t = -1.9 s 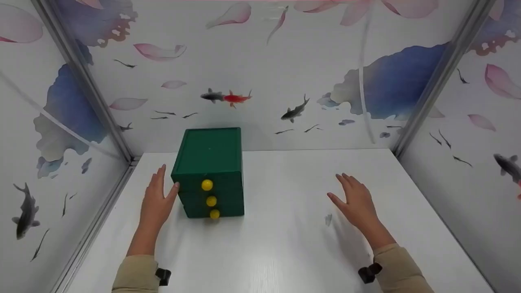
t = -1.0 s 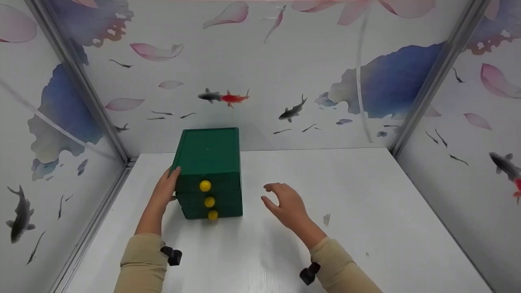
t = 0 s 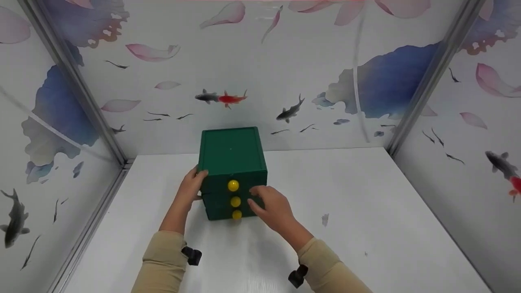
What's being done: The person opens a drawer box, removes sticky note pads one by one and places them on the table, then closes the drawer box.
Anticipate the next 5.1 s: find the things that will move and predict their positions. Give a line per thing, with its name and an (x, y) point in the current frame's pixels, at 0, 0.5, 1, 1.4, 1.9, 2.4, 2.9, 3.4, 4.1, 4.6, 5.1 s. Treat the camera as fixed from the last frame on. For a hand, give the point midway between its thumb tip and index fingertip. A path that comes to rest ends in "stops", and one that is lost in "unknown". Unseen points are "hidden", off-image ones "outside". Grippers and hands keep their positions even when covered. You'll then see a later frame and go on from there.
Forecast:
green drawer box: (233, 168) (248, 166) (262, 165) (264, 165) stops
green drawer with yellow knob: (234, 183) (251, 182) (265, 180) (267, 180) (269, 179) (269, 180) (270, 183) (271, 187) (272, 191) (274, 193) (277, 197)
green drawer with yellow knob: (235, 199) (251, 198) (263, 196) (264, 196) (265, 195) (266, 195) hidden hidden hidden hidden hidden
left hand: (208, 168) (224, 166) (238, 165) (241, 161) (242, 161) (242, 162) (242, 161) (242, 161) (243, 160) stops
right hand: (254, 196) (259, 191) (268, 185) (269, 184) (270, 182) (271, 184) (273, 189) (274, 197) (276, 204) (279, 210) (280, 219)

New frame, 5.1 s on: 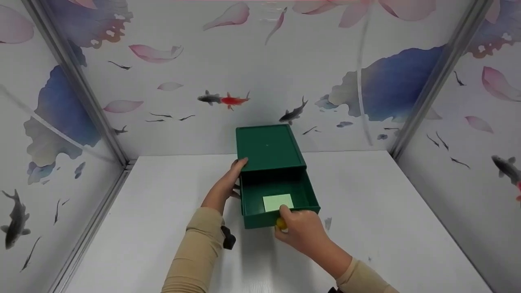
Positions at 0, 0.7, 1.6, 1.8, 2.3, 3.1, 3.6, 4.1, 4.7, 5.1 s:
green sticky note pad: (278, 203) (278, 203) (278, 203) (278, 203) (278, 203) (276, 209) (280, 208) (292, 195) (318, 179) (331, 176)
right hand: (283, 222) (285, 230) (283, 201) (281, 198) (281, 201) (284, 202) (293, 204) (301, 186) (328, 169) (342, 169)

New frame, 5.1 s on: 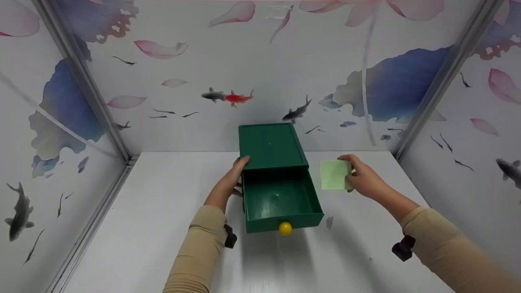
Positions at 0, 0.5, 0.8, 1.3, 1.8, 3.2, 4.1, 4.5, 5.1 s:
green sticky note pad: (335, 175) (333, 187) (328, 194) (329, 202) (329, 203) (325, 206) stops
right hand: (345, 169) (343, 182) (339, 189) (343, 197) (344, 198) (339, 198) (326, 209) (324, 216) (320, 218)

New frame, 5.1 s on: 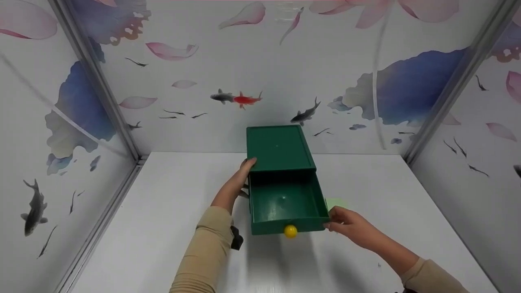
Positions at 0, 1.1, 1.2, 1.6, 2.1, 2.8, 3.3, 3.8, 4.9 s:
green drawer with yellow knob: (288, 206) (283, 192) (283, 191) (282, 187) (282, 184) stops
right hand: (327, 222) (320, 200) (319, 199) (317, 193) (315, 186) (314, 183) (314, 182) (309, 185) (284, 199)

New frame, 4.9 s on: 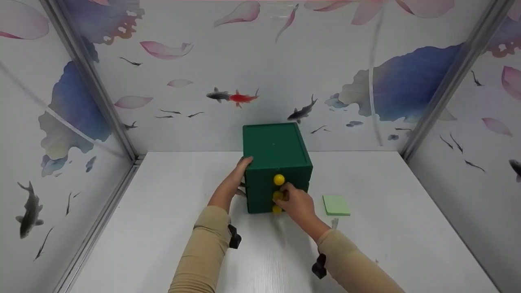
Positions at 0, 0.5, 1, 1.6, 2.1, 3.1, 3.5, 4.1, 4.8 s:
green drawer with yellow knob: (278, 194) (278, 193) (278, 196) (279, 200) (280, 203) (281, 209) (281, 213) (283, 217) (283, 220)
right hand: (282, 197) (280, 198) (282, 202) (283, 209) (285, 215) (286, 227) (287, 233) (287, 242) (288, 247)

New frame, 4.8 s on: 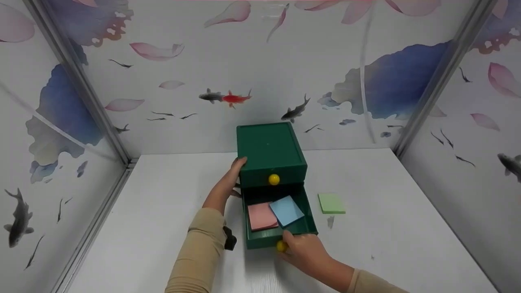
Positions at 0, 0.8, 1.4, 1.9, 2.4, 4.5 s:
right hand: (285, 247) (289, 251) (291, 225) (287, 217) (289, 214) (301, 209)

